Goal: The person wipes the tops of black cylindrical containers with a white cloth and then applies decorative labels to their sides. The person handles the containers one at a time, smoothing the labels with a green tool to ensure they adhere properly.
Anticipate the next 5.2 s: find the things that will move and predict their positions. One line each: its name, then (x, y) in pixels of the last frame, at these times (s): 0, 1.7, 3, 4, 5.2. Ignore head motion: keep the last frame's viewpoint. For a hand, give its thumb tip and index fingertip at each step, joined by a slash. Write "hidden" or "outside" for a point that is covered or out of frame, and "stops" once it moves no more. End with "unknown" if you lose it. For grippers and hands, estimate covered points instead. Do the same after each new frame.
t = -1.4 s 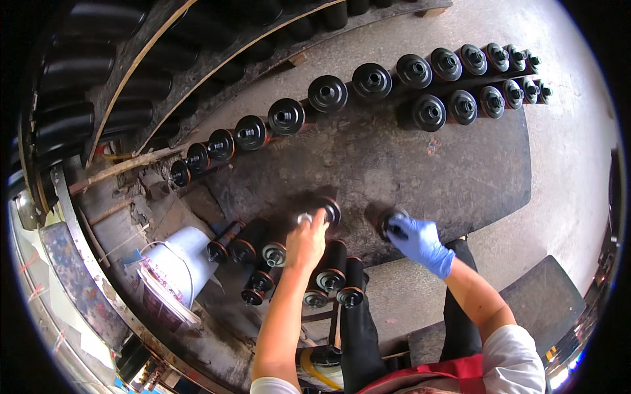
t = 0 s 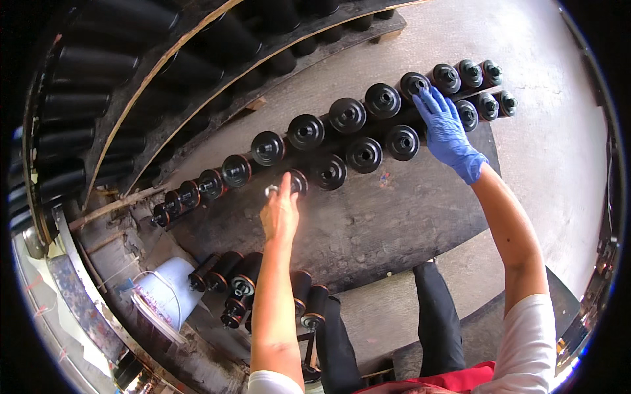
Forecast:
white cloth: (271, 191) (205, 296) (221, 217) (183, 263) (232, 317)
black labeled container: hidden (219, 279) (231, 215) stops
black labeled container: hidden (240, 280) (257, 204) stops
black labeled container: hidden (230, 320) (230, 320) (196, 259) (188, 237)
black labeled container: hidden (254, 312) hidden (226, 268) (206, 223)
left hand: (297, 195)/(287, 173) (225, 295)/(210, 282) (237, 220)/(227, 208) (196, 265)/(190, 259) (246, 316)/(236, 306)
right hand: (434, 127)/(416, 94) (252, 298)/(242, 288) (261, 210)/(261, 192) (233, 271)/(231, 264) (204, 224)/(209, 214)

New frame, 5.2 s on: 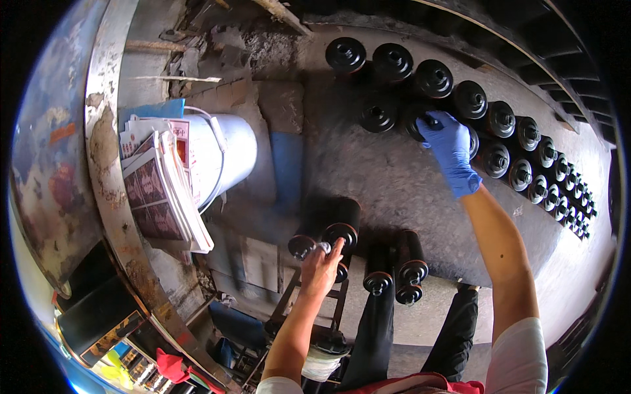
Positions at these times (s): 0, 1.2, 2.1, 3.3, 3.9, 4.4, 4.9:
white cloth: (322, 247) (307, 89) (397, 269) (571, 240) (566, 248) (570, 243) (572, 246)
black labeled container: (340, 232) (335, 96) (328, 93) stops
black labeled container: (412, 266) (412, 266) (416, 262) (570, 248) stops
black labeled container: (408, 293) (408, 293) (410, 286) (573, 252) stops
left hand: (346, 256)/(342, 237) (334, 101)/(324, 86) (404, 281)/(411, 271) (566, 252)/(570, 247) (562, 259)/(571, 249) (567, 253)/(569, 250) (569, 253)/(572, 249)
right hand: (420, 122)/(427, 116) (468, 283)/(470, 273) (409, 305)/(406, 296) (571, 255)/(574, 250) (569, 271)/(577, 264) (571, 255)/(576, 250) (571, 261)/(578, 254)

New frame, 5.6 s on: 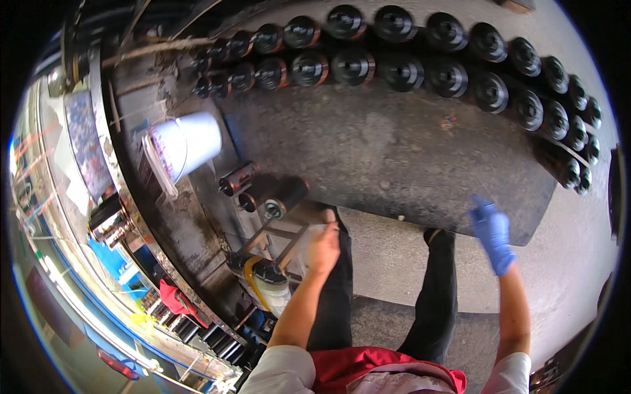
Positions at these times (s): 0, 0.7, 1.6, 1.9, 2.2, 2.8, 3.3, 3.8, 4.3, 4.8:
white cloth: (390, 194) (242, 212) (489, 148) (505, 140) (507, 147) (449, 188) (159, 280) hidden hidden hidden
black labeled container: (253, 196) (253, 202) (508, 151) (521, 148) (522, 151) hidden hidden hidden hidden hidden
black labeled container: (283, 199) (291, 209) (539, 165) (543, 158) (543, 160) hidden hidden hidden hidden hidden
black labeled container: hidden hidden hidden hidden hidden hidden (107, 226) (107, 226) (108, 229) (96, 232)
black labeled container: hidden hidden hidden hidden hidden hidden (165, 302) (165, 302) (168, 299) (150, 307)
left hand: (334, 234)/(334, 224) (258, 215)/(255, 206) (501, 170)/(502, 152) (518, 161)/(517, 145) (521, 165)/(517, 152) (455, 207)/(459, 185) (162, 275)/(155, 269) (135, 309)/(133, 309) (149, 309)/(150, 309) (127, 303)/(130, 302)
right hand: (473, 213)/(473, 199) (292, 222)/(291, 218) (541, 180)/(547, 171) (547, 165)/(552, 156) (545, 165)/(551, 157) (511, 200)/(514, 185) (92, 249)/(90, 241) (90, 220)/(92, 216) (90, 215)/(92, 209) (95, 223)/(94, 213)

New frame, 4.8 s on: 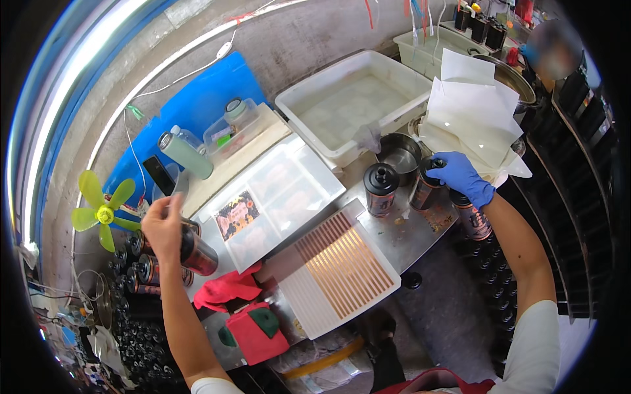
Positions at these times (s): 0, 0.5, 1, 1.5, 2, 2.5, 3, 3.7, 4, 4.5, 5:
white cloth: hidden hidden hidden hidden hidden (497, 378) (498, 377) (491, 369) (485, 371) (481, 371) (492, 363)
black labeled container: (381, 189) (377, 188) (374, 188) (479, 272) (493, 374) (496, 381) stops
black labeled container: (428, 182) (455, 211) (510, 275) (513, 351) outside (498, 392) stops
black labeled container: (471, 216) (493, 246) (525, 313) (508, 368) (496, 393) outside outside (489, 389) (487, 386) (485, 385) (494, 377)
black labeled container: (194, 252) (328, 250) (331, 228) (425, 319) (468, 359) (489, 377) (492, 378) (487, 377) (485, 375) (484, 375) (496, 368)
left hand: (178, 197)/(176, 201) (371, 192)/(351, 171) (373, 177)/(362, 166) (476, 285)/(482, 269) (490, 379)/(496, 373) (493, 385)/(496, 382) (495, 385)/(499, 380) (492, 371)/(491, 369) (482, 378)/(483, 376) (477, 379)/(482, 374) (489, 371)/(493, 365)
right hand: (432, 171)/(434, 161) (467, 206)/(467, 196) (513, 283)/(512, 270) (513, 363)/(516, 356) outside outside/(499, 393) (497, 390)/(500, 388) (490, 388)/(492, 386) (487, 384)/(489, 383) (483, 389)/(486, 387) (493, 380)/(495, 378)

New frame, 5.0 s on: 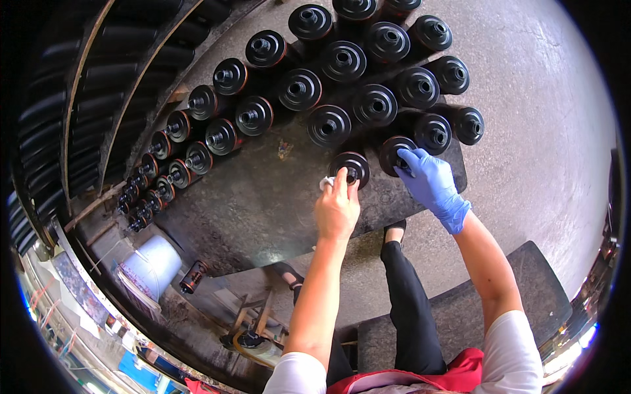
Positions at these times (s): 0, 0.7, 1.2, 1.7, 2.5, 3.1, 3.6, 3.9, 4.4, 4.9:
white cloth: (326, 183) (308, 234) (246, 360) hidden hidden hidden hidden hidden hidden hidden
black labeled container: outside outside outside outside outside outside outside outside outside (382, 335)
black labeled container: hidden hidden hidden outside outside outside outside outside outside (488, 311)
black labeled container: outside outside outside outside outside outside outside outside outside (419, 340)
left hand: (355, 184)/(344, 170) (330, 239)/(318, 222) (252, 362)/(248, 356) outside outside outside outside outside outside (380, 364)/(369, 359)
right hand: (402, 169)/(404, 155) (439, 221)/(440, 204) (276, 324)/(270, 311) outside outside outside outside outside outside (486, 327)/(496, 315)

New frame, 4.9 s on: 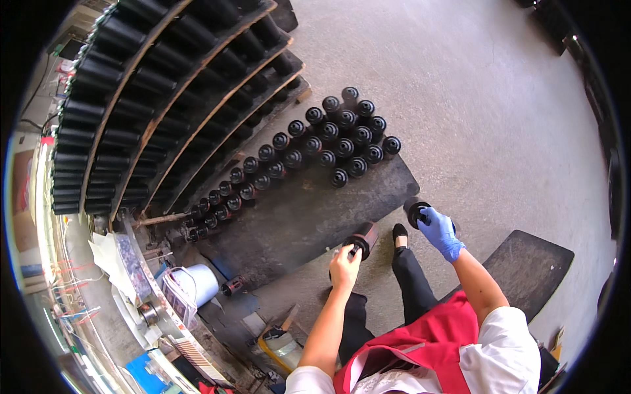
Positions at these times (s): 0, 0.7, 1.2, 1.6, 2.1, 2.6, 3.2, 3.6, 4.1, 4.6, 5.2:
white cloth: hidden (379, 184) (380, 182) (390, 199) (400, 192) (391, 201) (324, 312) hidden hidden hidden hidden
black labeled container: (233, 286) (233, 286) (233, 286) (233, 286) (233, 286) (233, 286) (233, 286) (233, 286) (233, 285) (251, 280) (355, 218)
black labeled container: hidden (375, 202) (376, 200) (392, 201) (400, 195) stops
black labeled container: (360, 241) (389, 180) stops
black labeled container: (417, 212) (409, 166) stops
black labeled container: (380, 240) (434, 176) (429, 182) (424, 187) stops
left hand: (359, 251)/(351, 247) (394, 184)/(390, 181) (396, 181)/(389, 177) (395, 196)/(395, 197) (409, 192)/(408, 192) (400, 203)/(399, 202) (331, 306)/(329, 306) (318, 346)/(320, 346) (334, 341)/(337, 340) (316, 344)/(318, 343) (310, 339)/(311, 338)
right hand: (420, 220)/(422, 211) (412, 172)/(412, 165) (411, 171)/(412, 161) (424, 179)/(424, 178) (413, 183)/(413, 180) (439, 198)/(436, 199) (367, 244)/(363, 238) (255, 297)/(247, 293) (234, 291)/(230, 288) (253, 282)/(253, 279) (357, 223)/(360, 216)

